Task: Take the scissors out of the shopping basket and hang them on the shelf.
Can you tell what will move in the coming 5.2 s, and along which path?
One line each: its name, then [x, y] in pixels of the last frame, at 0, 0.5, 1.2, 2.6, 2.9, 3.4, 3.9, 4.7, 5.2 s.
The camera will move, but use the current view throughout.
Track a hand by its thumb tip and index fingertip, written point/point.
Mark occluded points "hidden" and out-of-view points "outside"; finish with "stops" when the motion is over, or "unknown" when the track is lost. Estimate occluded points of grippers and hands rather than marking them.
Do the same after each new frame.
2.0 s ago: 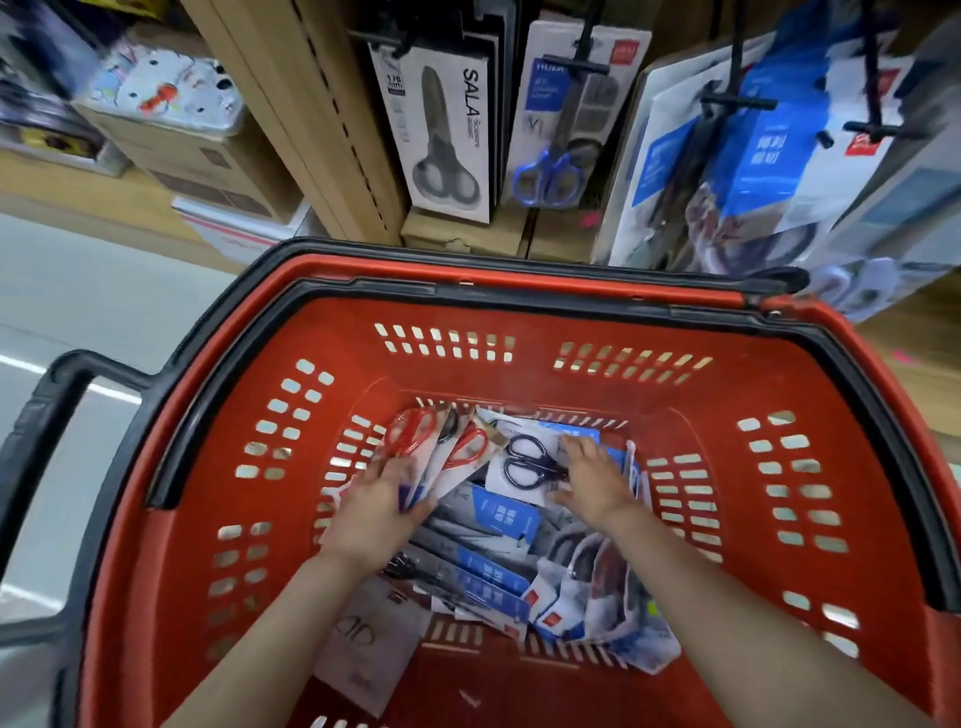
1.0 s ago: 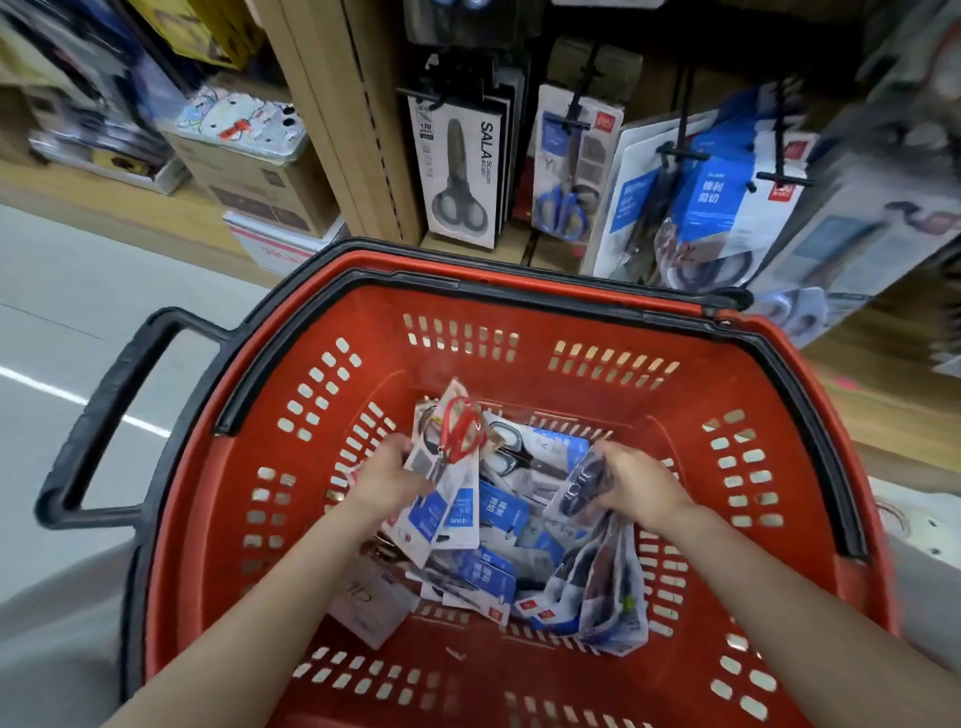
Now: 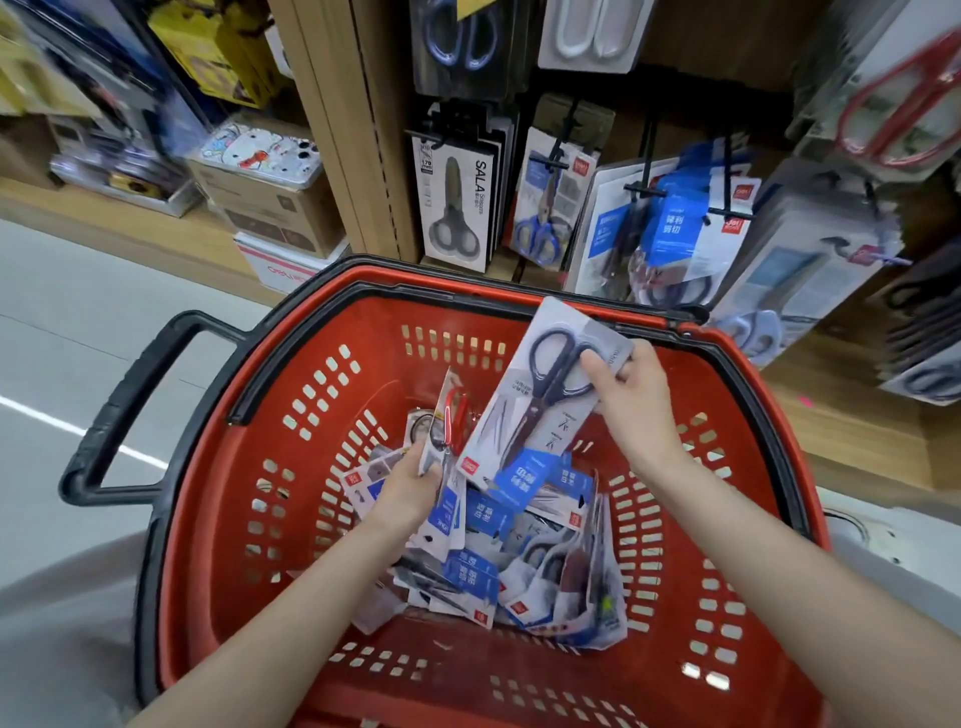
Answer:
navy-handled scissors pack: [541, 402] [563, 406] [541, 493] [480, 155] [505, 233] [531, 226] [541, 210] [554, 207] [554, 207]
red-handled scissors pack: [444, 435] [466, 437] [540, 375] [348, 251] [364, 253] [391, 239] [398, 240] [485, 353] [892, 321]
black-handled HOME scissors pack: [451, 518] [436, 496] stops
left hand: [436, 459]/[450, 432] [446, 429]/[458, 426] [502, 412]/[514, 407] [326, 252]/[343, 249] [341, 250]/[353, 255] [369, 238]/[376, 246] [379, 241]/[385, 248] [499, 327]/[478, 328] [911, 181]/[922, 192]
right hand: [580, 351]/[593, 354] [644, 397]/[637, 396] [537, 461]/[552, 461] [502, 73]/[519, 80] [539, 197]/[546, 225] [568, 180]/[568, 198] [575, 178]/[579, 179] [539, 316]/[542, 318] [884, 317]/[903, 301]

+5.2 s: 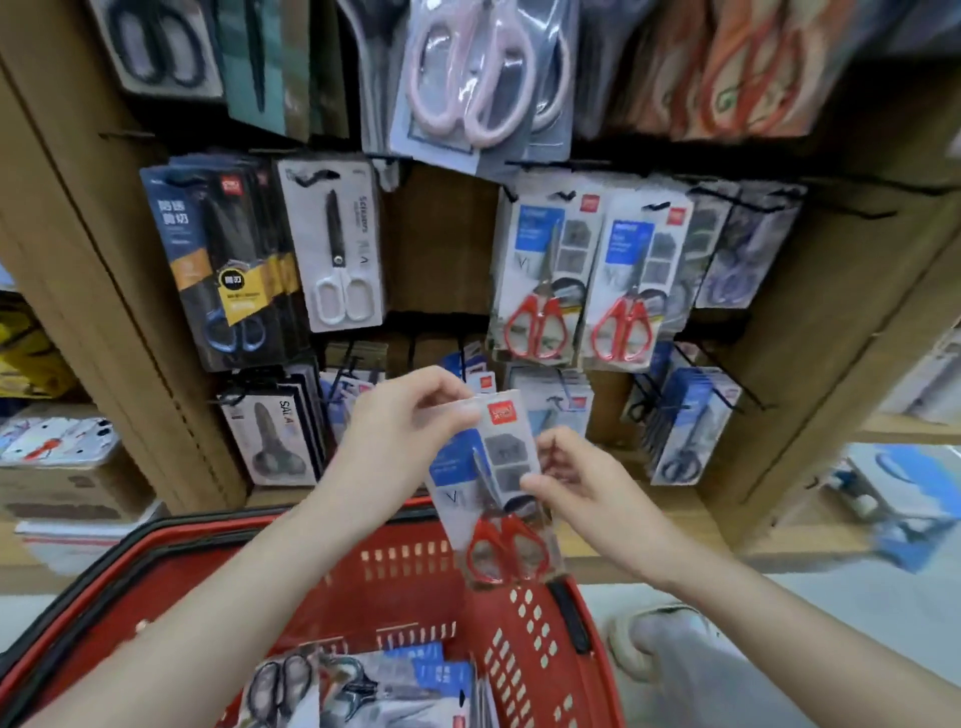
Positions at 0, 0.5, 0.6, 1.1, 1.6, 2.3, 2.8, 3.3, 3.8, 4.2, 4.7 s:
red-handled scissors pack: [491, 489] [661, 366] [663, 334] [641, 295] [641, 289] stops
black-handled HOME scissors pack: [281, 693] [281, 693] [281, 693] [281, 693] [281, 693] [281, 693] [281, 693] outside outside outside outside
dark scissors in tapered pack: hidden hidden hidden hidden hidden hidden outside outside [354, 643] [366, 658] [372, 638]
left hand: [478, 406]/[476, 416] [595, 257]/[609, 213] [575, 242]/[591, 180] [562, 236]/[577, 160] [579, 230]/[587, 153] [367, 591]/[359, 585] outside/[265, 711] outside outside/[296, 696] [339, 671]/[337, 667] [349, 701]/[341, 684]
right hand: [517, 476]/[517, 466] [699, 295]/[687, 293] [700, 256]/[690, 263] [673, 212]/[671, 242] [675, 219]/[706, 213] [473, 526]/[474, 526] outside/[383, 724] outside [390, 608]/[392, 616] [412, 585]/[405, 601] [409, 563]/[409, 551]

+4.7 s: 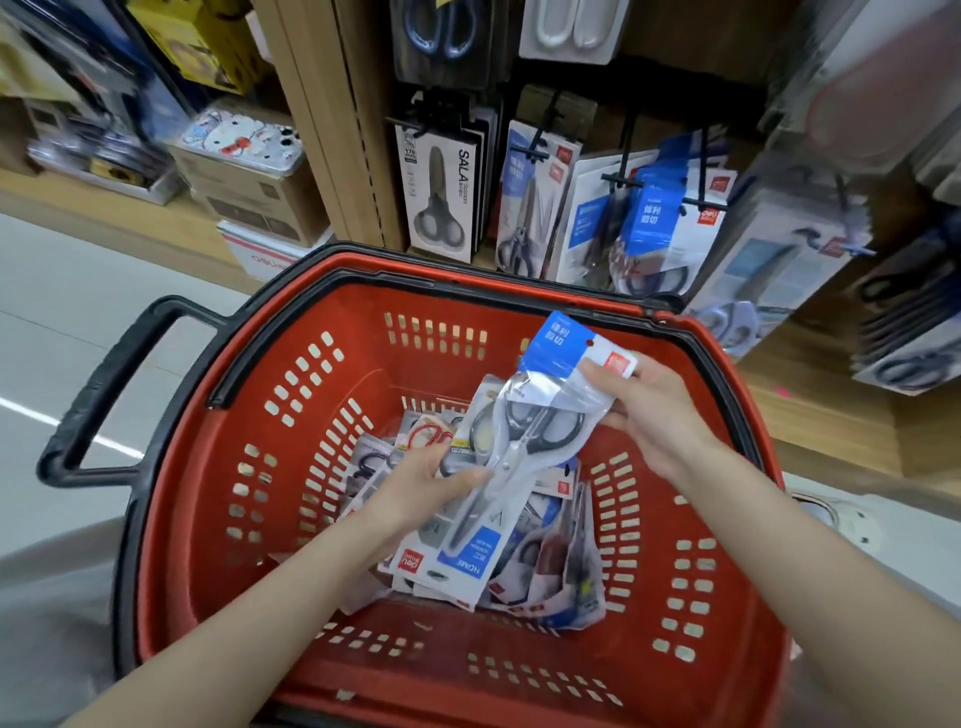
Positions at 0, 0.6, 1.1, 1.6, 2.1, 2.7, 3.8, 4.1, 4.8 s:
black-handled HOME scissors pack: [468, 503] [551, 395] [604, 364] [590, 320] [593, 308] [602, 307] [775, 334] outside outside
dark scissors in tapered pack: [541, 420] [815, 341] [829, 257] [682, 247] [670, 244] [673, 236] stops
left hand: [501, 462]/[484, 444] [547, 362]/[564, 352] [594, 336]/[614, 324] [577, 307]/[594, 298] [579, 298]/[598, 289] [584, 294]/[602, 289] [716, 241]/[718, 245] outside outside
right hand: [582, 364]/[582, 353] [838, 221]/[835, 231] [848, 200]/[850, 224] [709, 217]/[705, 233] [694, 210]/[690, 213] [708, 227]/[732, 208] [775, 378]/[793, 339] [904, 343]/[900, 325] outside

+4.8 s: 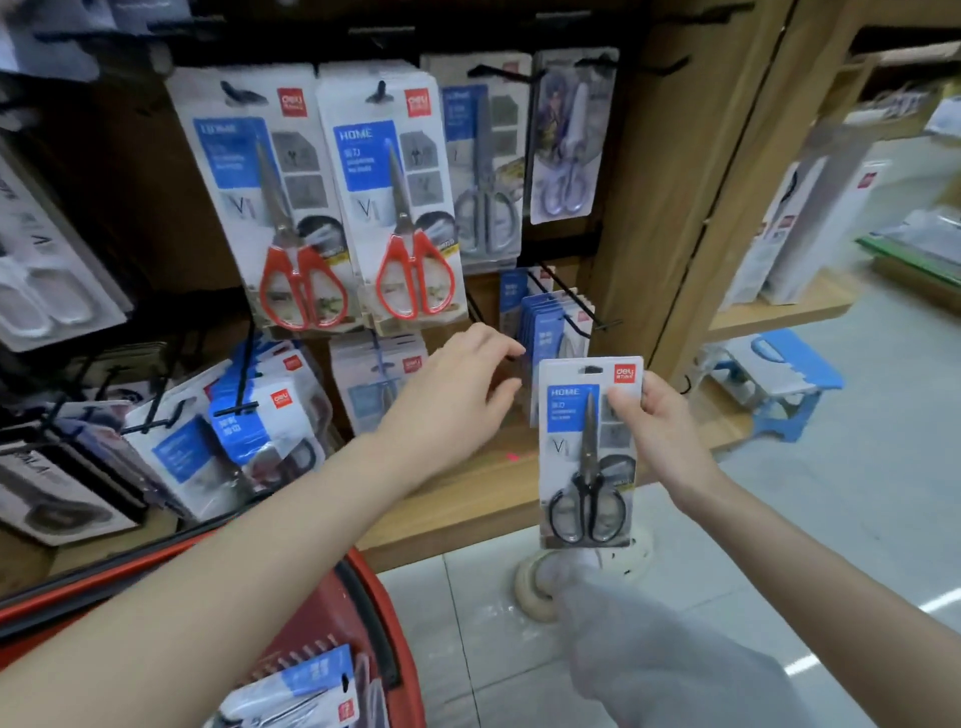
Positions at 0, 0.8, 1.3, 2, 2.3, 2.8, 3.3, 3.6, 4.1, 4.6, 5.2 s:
black-handled HOME scissors pack: [589, 452] [583, 381] [561, 364] stops
left hand: [518, 374]/[527, 343] [504, 390]/[516, 333] [486, 419]/[487, 388] outside outside outside outside outside outside outside outside
right hand: [608, 381]/[595, 375] [594, 334]/[591, 334] [577, 372]/[582, 369] [216, 680]/[204, 653] outside outside outside outside outside outside outside

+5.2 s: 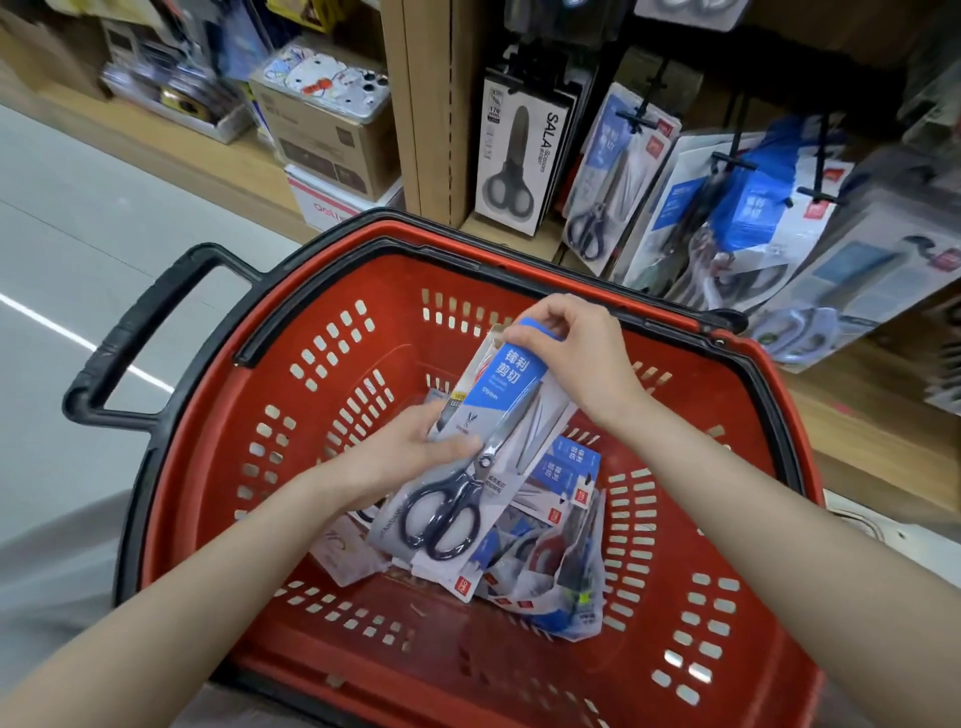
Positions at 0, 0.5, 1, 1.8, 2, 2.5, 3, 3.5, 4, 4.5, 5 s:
red-handled scissors pack: [463, 398] [518, 343] [889, 337] outside outside outside outside outside outside outside outside
navy-handled scissors pack: [478, 458] [563, 427] outside outside outside outside outside stops
left hand: [480, 430]/[495, 419] [530, 387]/[542, 383] [837, 275]/[850, 318] outside outside outside outside outside outside outside outside
right hand: [499, 331]/[513, 336] [618, 358]/[617, 341] outside outside outside outside outside outside outside outside outside

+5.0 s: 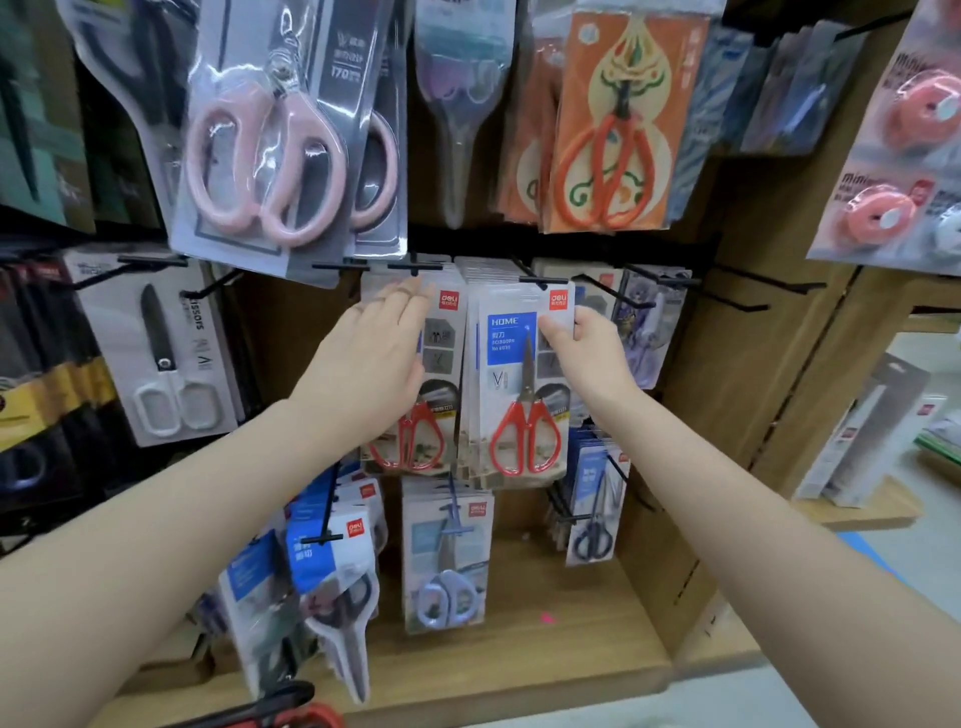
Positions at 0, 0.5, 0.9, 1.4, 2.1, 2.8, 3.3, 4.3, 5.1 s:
red-handled scissors pack: [522, 383] [527, 396] [531, 380] [502, 360] [502, 355] hidden hidden hidden hidden
left hand: [413, 354]/[423, 286] [436, 402]/[451, 348] [476, 403]/[494, 352] [396, 412]/[416, 367] [273, 557]/[270, 542] outside outside outside outside
right hand: [542, 313]/[535, 323] [546, 319]/[550, 315] [540, 317]/[579, 292] [488, 387]/[497, 314] [463, 459]/[467, 439] outside outside outside outside

